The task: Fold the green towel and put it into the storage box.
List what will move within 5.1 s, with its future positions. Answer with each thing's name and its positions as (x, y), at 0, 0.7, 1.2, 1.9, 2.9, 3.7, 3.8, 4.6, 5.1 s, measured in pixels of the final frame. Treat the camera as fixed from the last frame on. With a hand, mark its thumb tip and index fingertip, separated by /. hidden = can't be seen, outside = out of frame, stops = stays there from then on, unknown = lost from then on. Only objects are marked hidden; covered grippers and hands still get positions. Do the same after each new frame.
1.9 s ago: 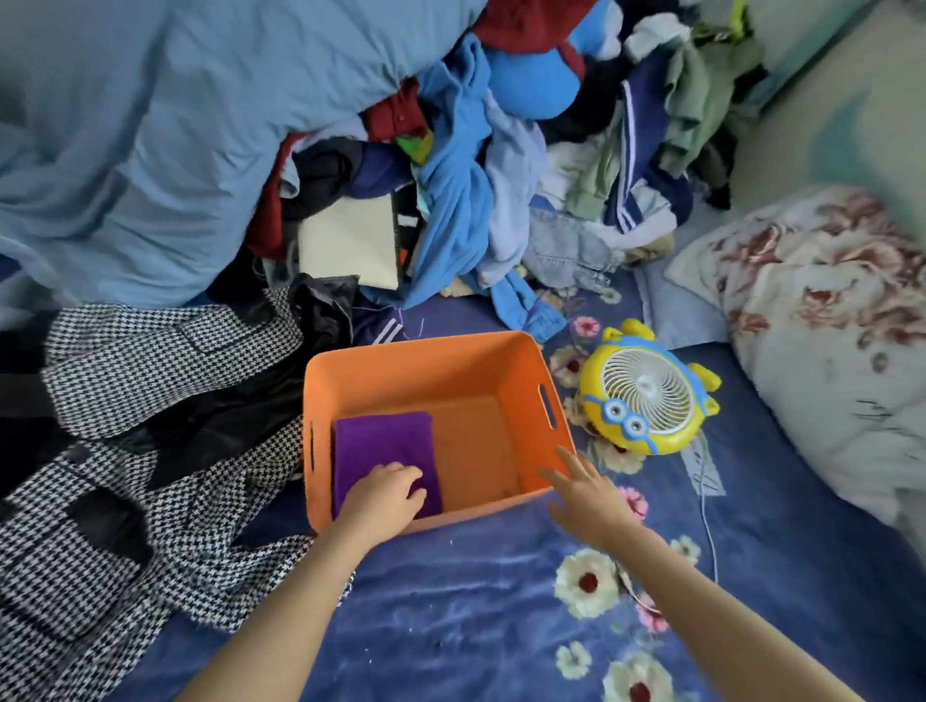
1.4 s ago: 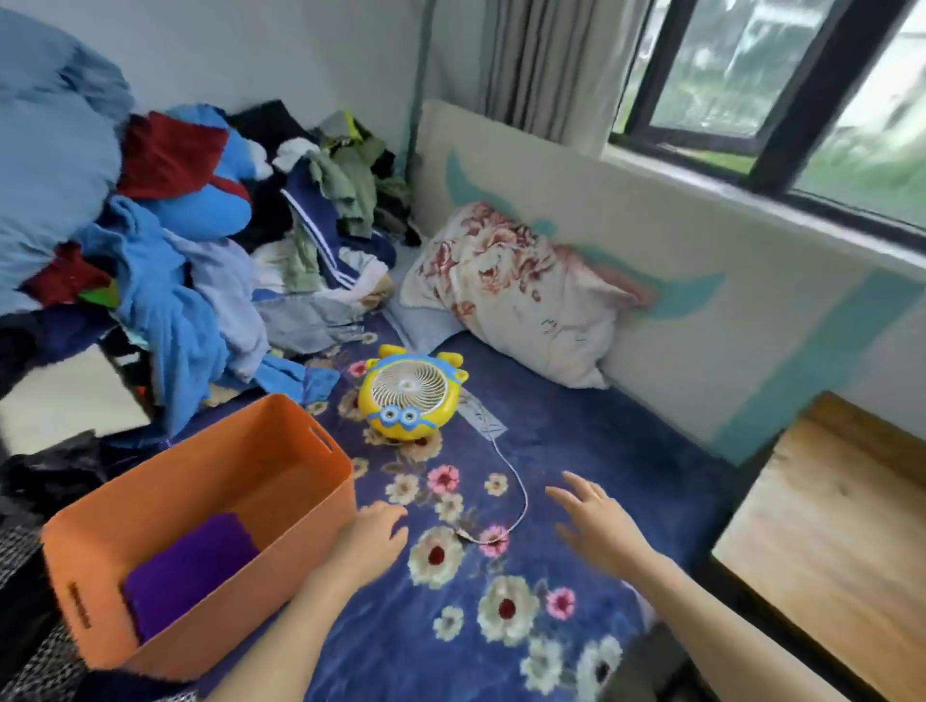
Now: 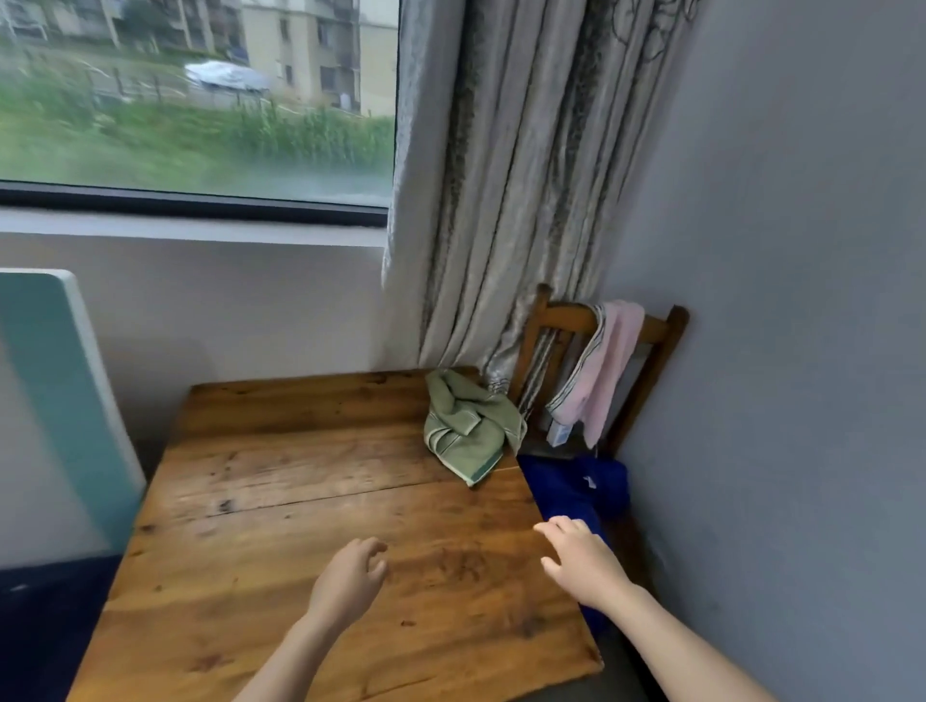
green striped towel: (470, 424) (470, 424) (473, 422) (490, 369) (361, 366) (384, 548) (380, 550) (350, 490) (372, 474)
left hand: (385, 549)/(388, 539) (452, 482)/(446, 478) (458, 460)/(446, 467) (441, 336)/(448, 340) (328, 193)/(336, 211) (264, 623)/(247, 591) (249, 638)/(236, 602) (162, 461)/(170, 447) (255, 395)/(218, 381)
right hand: (539, 550)/(530, 515) (508, 465)/(496, 451) (514, 489)/(496, 469) (505, 330)/(499, 327) (437, 217)/(436, 220) (465, 521)/(457, 504) (448, 525)/(436, 507) (450, 461)/(467, 453) (465, 403)/(467, 397)

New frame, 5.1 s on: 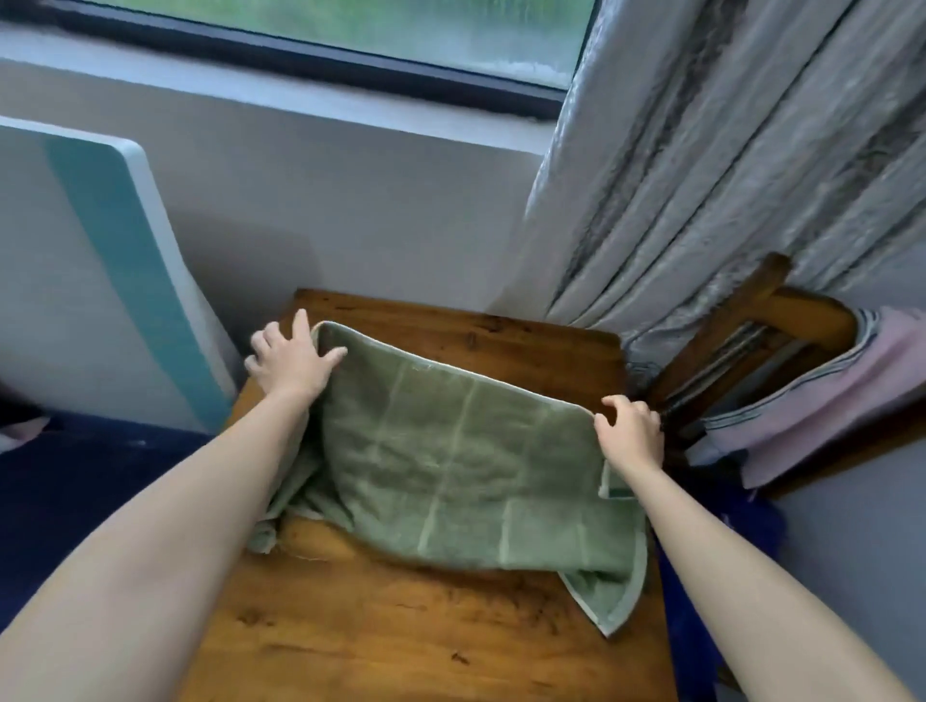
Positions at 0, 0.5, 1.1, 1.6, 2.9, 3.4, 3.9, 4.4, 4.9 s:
green striped towel: (456, 470) (442, 474) (453, 515) (445, 520) (453, 483) (384, 461) (401, 481) (401, 511) (423, 520)
left hand: (338, 341)/(301, 312) (407, 633)/(406, 584) (439, 576)/(452, 551) (412, 519)/(416, 495) (249, 526)/(225, 516) (198, 455)/(178, 482) (179, 514)/(180, 504) (191, 535)/(162, 511) (383, 624)/(385, 580)
right hand: (599, 415)/(604, 403) (600, 605)/(628, 613) (678, 673)/(693, 656) (602, 526)/(601, 511) (313, 506)/(278, 481) (301, 416)/(285, 398) (403, 513)/(418, 468) (583, 635)/(621, 625) (642, 676)/(643, 698)

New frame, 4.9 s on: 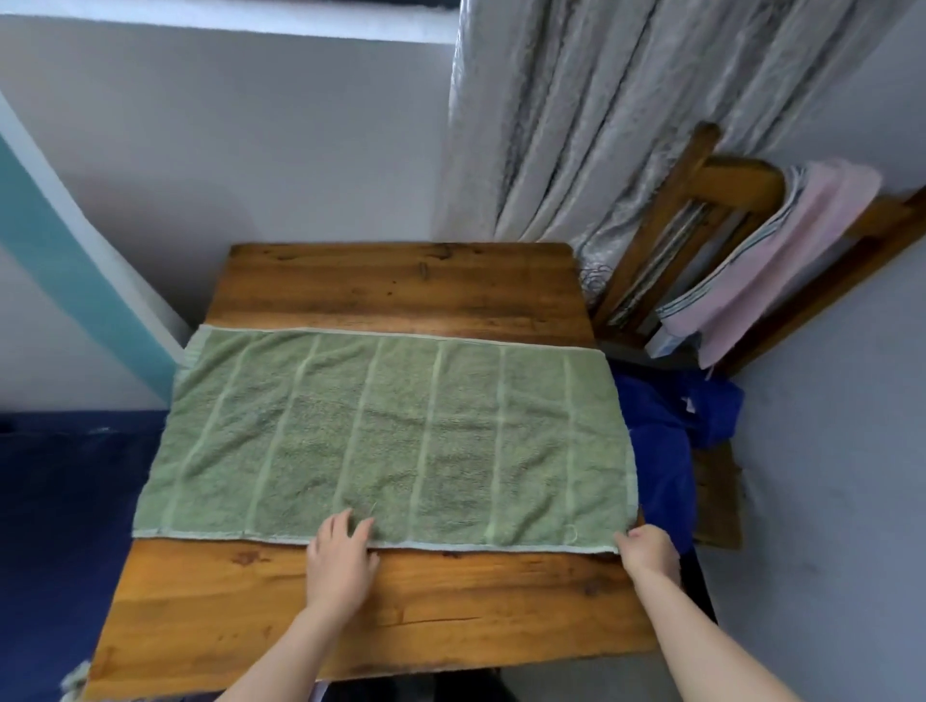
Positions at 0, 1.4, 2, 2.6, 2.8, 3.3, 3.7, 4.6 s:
green striped towel: (398, 441) (320, 485) (321, 500) (315, 493) (299, 495) (261, 512) (259, 515) (212, 493)
left hand: (374, 538)/(371, 502) (213, 564)/(241, 568) (249, 594)/(247, 583) (240, 596)/(237, 580) (227, 594)/(226, 575) (144, 643)/(134, 623) (127, 632)/(114, 631) (40, 583)/(31, 580)
right hand: (618, 536)/(620, 551) (261, 553)/(260, 535) (277, 400)/(277, 374) (294, 373)/(292, 373) (291, 365)/(282, 355) (220, 383)/(230, 386) (207, 372)/(214, 377) (241, 337)/(237, 340)

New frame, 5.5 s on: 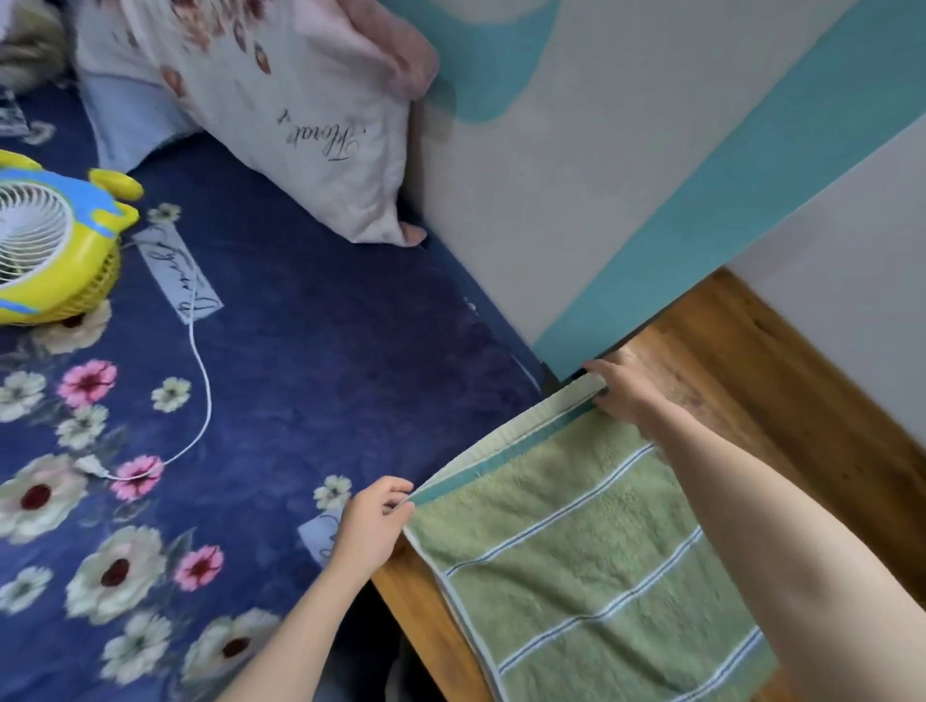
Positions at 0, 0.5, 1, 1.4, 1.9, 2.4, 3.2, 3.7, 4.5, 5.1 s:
green striped towel: (579, 557) (580, 556) (763, 670) outside (679, 675) (671, 647) (683, 647) (665, 635) (713, 692) (667, 668)
left hand: (409, 503)/(414, 489) (415, 497)/(428, 493) (540, 466)/(610, 510) (853, 501)/outside (721, 463)/(733, 478) (723, 454)/(723, 461) (701, 455)/(680, 415) (491, 574)/(486, 543) (537, 572)/(547, 548) (472, 594)/(479, 572)
right hand: (603, 396)/(584, 360) (623, 397)/(612, 388) outside unknown

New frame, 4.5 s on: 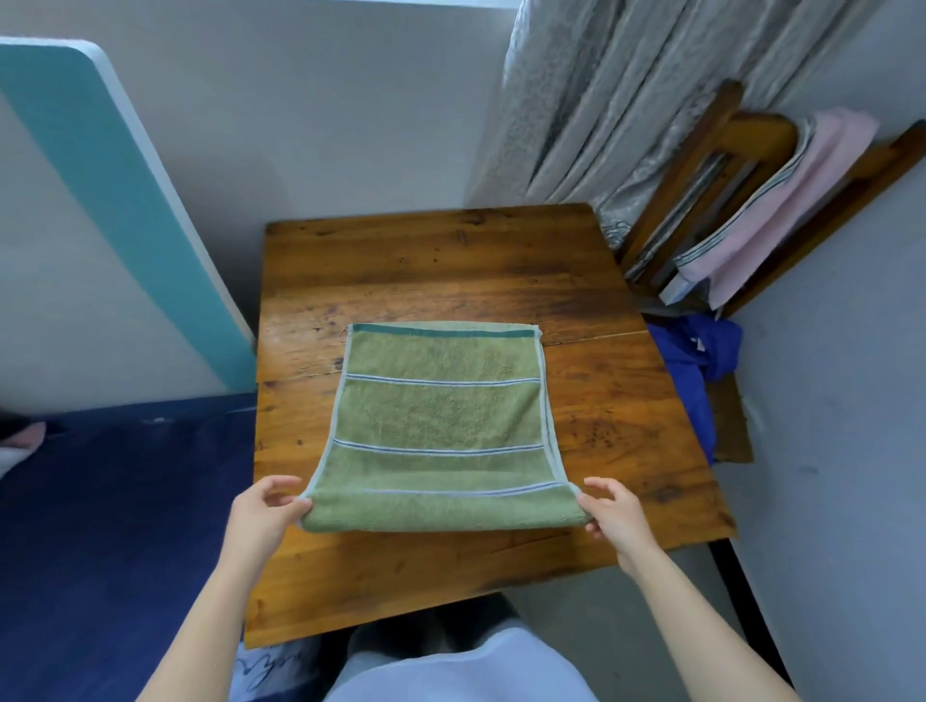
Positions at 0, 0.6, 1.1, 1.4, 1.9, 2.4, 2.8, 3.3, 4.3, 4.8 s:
green striped towel: (443, 428) (442, 444) (442, 450) (440, 444) (447, 393) (447, 369) (443, 370) (447, 372) (390, 363) (393, 368)
left hand: (312, 501)/(306, 483) (319, 559)/(312, 545) (325, 554)/(327, 545) (318, 526)/(306, 497) (327, 399)/(331, 381) (353, 317)/(338, 308) (384, 417)/(367, 386) (392, 449)/(381, 413) (342, 406)/(334, 405) (365, 462)/(378, 411)
right hand: (578, 493)/(580, 483) (575, 558)/(560, 529) (583, 609)/(582, 570) (596, 523)/(593, 519) (566, 372)/(564, 367) (541, 321)/(549, 311) (517, 393)/(515, 371) (538, 411)/(545, 419) (396, 389)/(393, 378) (435, 450)/(404, 409)

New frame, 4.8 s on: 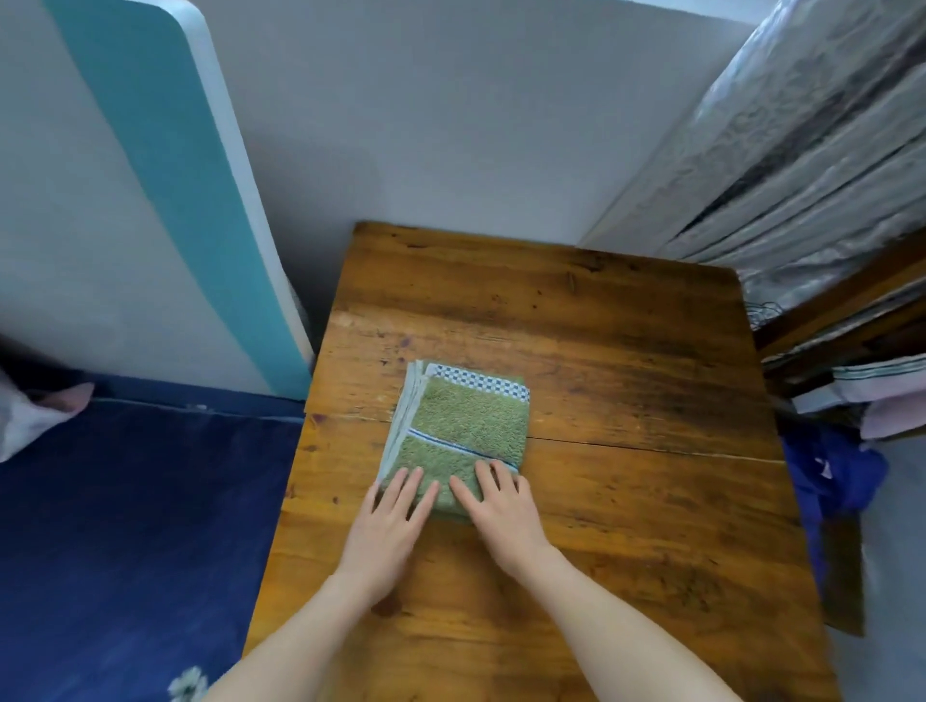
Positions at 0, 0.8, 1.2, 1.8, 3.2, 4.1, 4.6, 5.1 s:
green striped towel: (460, 434) (417, 476) outside hidden hidden hidden outside hidden
left hand: (403, 541)/(432, 486) (349, 496)/(376, 463) outside unknown
right hand: (487, 551)/(462, 491) (474, 459)/(434, 451) outside unknown

